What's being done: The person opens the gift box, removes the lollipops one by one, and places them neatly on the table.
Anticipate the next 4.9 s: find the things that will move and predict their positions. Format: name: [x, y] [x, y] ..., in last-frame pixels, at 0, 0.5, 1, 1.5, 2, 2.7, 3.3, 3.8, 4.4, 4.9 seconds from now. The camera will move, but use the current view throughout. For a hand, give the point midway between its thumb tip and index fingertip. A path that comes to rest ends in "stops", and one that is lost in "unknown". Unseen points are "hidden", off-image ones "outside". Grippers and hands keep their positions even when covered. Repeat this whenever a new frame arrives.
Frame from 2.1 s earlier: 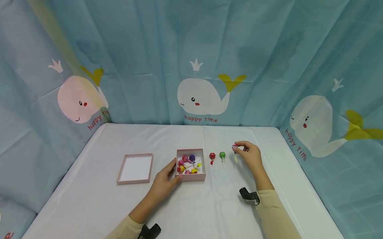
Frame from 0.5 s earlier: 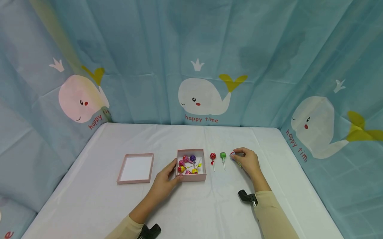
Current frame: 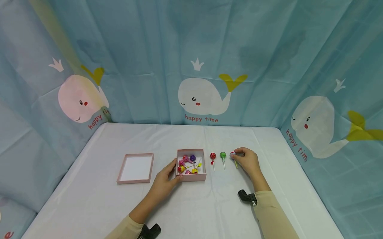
pink lollipop with white stick: [188, 172] [188, 172] [188, 172] [188, 172] [188, 172] [188, 172] [188, 172] [187, 172] [193, 153] [210, 154]
right hand: [230, 154] [231, 149] [215, 145] [192, 152] [184, 165] [182, 174] [183, 175] [181, 173] [188, 154] [205, 155]

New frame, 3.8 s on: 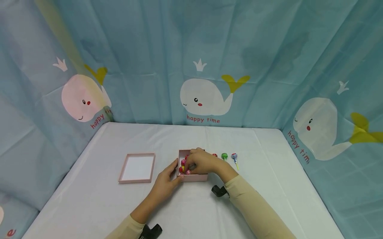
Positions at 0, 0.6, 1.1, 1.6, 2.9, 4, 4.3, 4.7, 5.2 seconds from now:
pink lollipop with white stick: [189, 172] [195, 153] [212, 154] [229, 150] [246, 152] stops
right hand: [183, 174] [190, 154] [207, 155] [225, 151] [244, 151] [242, 153] [242, 153] [242, 149] [226, 141]

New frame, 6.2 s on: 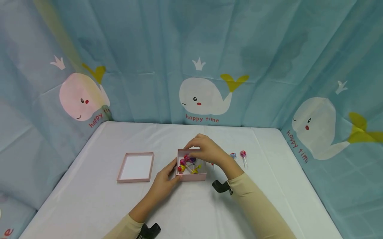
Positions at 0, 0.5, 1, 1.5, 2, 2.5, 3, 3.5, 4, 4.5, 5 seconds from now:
yellow and red lollipop: [181, 169] [181, 169] [181, 169] [181, 170] [181, 167] [184, 154] [203, 147] [226, 146] [241, 143] [256, 142] [258, 149]
right hand: [182, 154] [177, 162] [176, 167] [176, 172] [175, 168] [179, 155] [198, 148] [223, 148] [238, 144] [254, 141] [255, 148]

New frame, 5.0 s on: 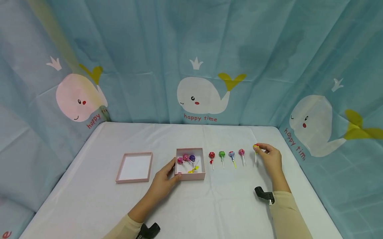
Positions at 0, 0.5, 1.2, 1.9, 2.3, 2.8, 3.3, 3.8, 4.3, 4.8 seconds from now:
right hand: [254, 146] [250, 151] [250, 151] [251, 148] [246, 141] [225, 137] [199, 137] [181, 147] [175, 157] [174, 161]

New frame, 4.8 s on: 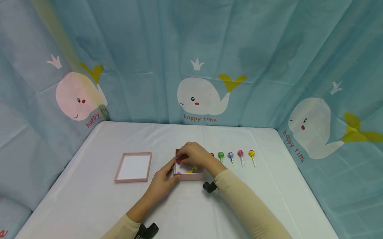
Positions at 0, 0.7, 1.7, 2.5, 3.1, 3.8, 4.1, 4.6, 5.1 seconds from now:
bright pink lollipop: [179, 161] [180, 163] [188, 149] [211, 161] [215, 171] [214, 175] stops
right hand: [174, 161] [174, 163] [182, 150] [205, 161] [209, 172] [209, 177] [208, 177] [209, 176] [206, 166]

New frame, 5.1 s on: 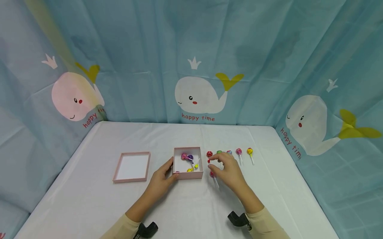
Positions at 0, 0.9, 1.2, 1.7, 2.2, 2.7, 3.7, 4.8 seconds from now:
small yellow lollipop: [190, 170] [190, 170] [190, 170] [190, 170] [189, 170] [186, 166] [202, 152] [224, 168]
right hand: [205, 164] [182, 164] [182, 169] [182, 174] [182, 175] [179, 170] [195, 154] [217, 168]

